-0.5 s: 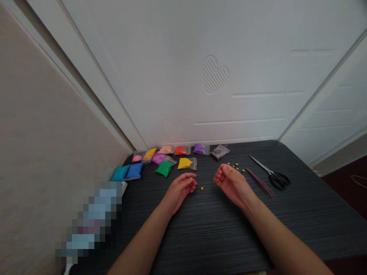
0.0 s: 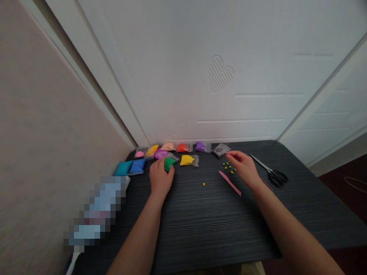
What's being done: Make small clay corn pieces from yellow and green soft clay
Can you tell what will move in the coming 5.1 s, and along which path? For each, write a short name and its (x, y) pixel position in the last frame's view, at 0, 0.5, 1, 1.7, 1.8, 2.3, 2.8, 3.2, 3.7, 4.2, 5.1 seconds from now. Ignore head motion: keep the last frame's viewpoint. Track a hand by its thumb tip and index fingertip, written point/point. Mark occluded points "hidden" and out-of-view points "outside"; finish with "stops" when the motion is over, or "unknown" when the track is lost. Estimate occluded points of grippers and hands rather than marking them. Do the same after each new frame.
bag of green clay: (170, 163) (171, 164) (176, 163) (198, 171) (198, 169) (194, 164) (194, 167) (193, 168) (193, 168) (196, 169) (197, 177)
left hand: (172, 166)/(167, 158) (173, 168)/(167, 160) (179, 169)/(175, 157) (195, 180)/(199, 168) (196, 179)/(199, 168) (198, 176)/(198, 174) (196, 175)/(198, 174) (198, 178)/(200, 182) (199, 179)/(199, 186) (199, 180)/(198, 186) (200, 184)/(199, 169)
right hand: (229, 157)/(226, 155) (214, 163)/(212, 161) (216, 159)/(214, 158) (208, 174)/(205, 175) (208, 174)/(205, 175) (204, 178)/(200, 178) (202, 179)/(198, 179) (203, 180)/(198, 178) (202, 180)/(200, 180) (205, 176)/(203, 176) (207, 180)/(203, 177)

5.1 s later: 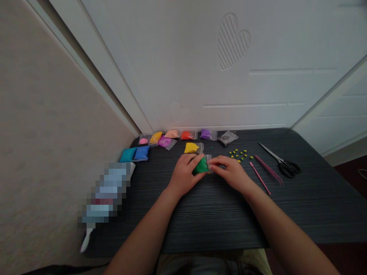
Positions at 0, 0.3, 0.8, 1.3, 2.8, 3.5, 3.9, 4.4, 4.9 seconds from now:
bag of green clay: (202, 165) (203, 165) (203, 166) (202, 166) (194, 159) (192, 159) (186, 159) (187, 160) (189, 161)
left hand: (205, 172)/(204, 156) (204, 172)/(205, 157) (204, 171)/(206, 158) (204, 171)/(206, 159) (199, 164)/(194, 151) (198, 163)/(192, 150) (188, 155)/(192, 151) (185, 153)/(196, 155) (186, 155)/(198, 157)
right hand: (212, 168)/(208, 165) (211, 170)/(209, 168) (209, 170)/(208, 170) (209, 170)/(207, 169) (223, 158)/(224, 157) (222, 159)/(217, 155) (218, 166)/(216, 165) (222, 165)/(215, 163) (220, 162)/(216, 159)

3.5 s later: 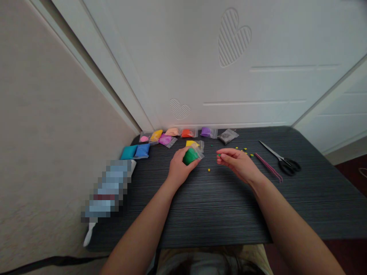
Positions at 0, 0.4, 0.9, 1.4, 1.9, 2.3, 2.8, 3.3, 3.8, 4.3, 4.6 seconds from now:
bag of green clay: (192, 156) (186, 156) (188, 158) (189, 159) (197, 172) (196, 172) (200, 175) (203, 177) stops
small green clay strip: (218, 157) hidden hidden hidden (220, 168) stops
left hand: (198, 160)/(192, 147) (188, 152)/(192, 149) (185, 151)/(196, 152) (186, 152)/(198, 154) (197, 164)/(206, 173) (197, 164)/(205, 175) (203, 169)/(210, 179) (206, 173)/(211, 180) (206, 172)/(211, 179) (205, 169)/(212, 178) (204, 168)/(212, 178)
right hand: (222, 156)/(217, 153) (218, 163)/(216, 162) (222, 163)/(215, 161) (220, 159)/(216, 156) (210, 171)/(204, 162) (209, 173)/(200, 166) (209, 169)/(206, 168) (210, 167)/(208, 166) (211, 167)/(208, 168) (211, 167)/(209, 170) (211, 167)/(208, 165)

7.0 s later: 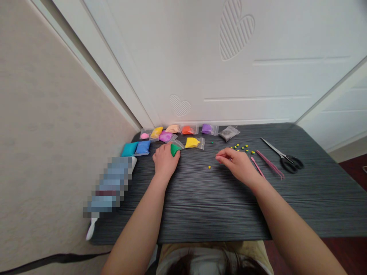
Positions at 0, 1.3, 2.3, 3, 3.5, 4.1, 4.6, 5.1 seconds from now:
left hand: (178, 151)/(172, 143) (179, 149)/(175, 140) (181, 149)/(179, 142) (183, 150)/(180, 142) stops
right hand: (219, 158)/(217, 158) (226, 152)/(229, 153) (230, 149)/(231, 153) (215, 158)/(217, 159) (220, 153)/(218, 154) (222, 160)/(215, 159) (220, 161)/(214, 156) (218, 163)/(212, 156)

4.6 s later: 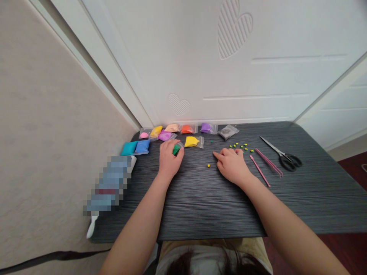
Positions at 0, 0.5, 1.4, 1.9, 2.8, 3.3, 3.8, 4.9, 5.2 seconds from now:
left hand: (182, 149)/(181, 142) (182, 149)/(182, 142) (186, 151)/(187, 146) (187, 152)/(188, 147) (189, 152)/(190, 148) (190, 154)/(191, 153) (202, 173)/(191, 172) (200, 170)/(197, 170) (200, 170)/(198, 169)
right hand: (219, 160)/(214, 155) (217, 161)/(212, 155) (214, 154)/(215, 154) (215, 181)/(213, 181) (216, 206)/(214, 187) (216, 207)/(214, 188) (219, 189)/(213, 177) (231, 169)/(229, 163) (234, 169)/(233, 163)

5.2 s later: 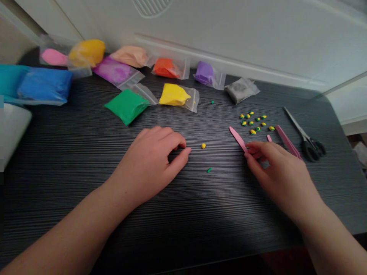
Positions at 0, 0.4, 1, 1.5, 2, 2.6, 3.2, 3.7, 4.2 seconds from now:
pink plastic clay knife: (240, 141) (241, 138) (218, 173) (218, 174) (216, 175) (212, 173) (245, 157) (243, 198) (243, 198)
left hand: (189, 155)/(184, 152) (189, 154)/(184, 152) (188, 151)/(184, 151) (188, 152)/(184, 151) (189, 152)/(185, 151) (188, 151)/(185, 151) (190, 154)/(187, 153) (187, 143)/(189, 145) (198, 115)/(199, 119)
right hand: (247, 159)/(246, 147) (248, 151)/(246, 145) (227, 194)/(222, 180) (227, 194)/(222, 180) (225, 193)/(220, 180) (223, 190)/(217, 179) (252, 173)/(246, 158) (220, 163)/(212, 157) (212, 172)/(201, 169)

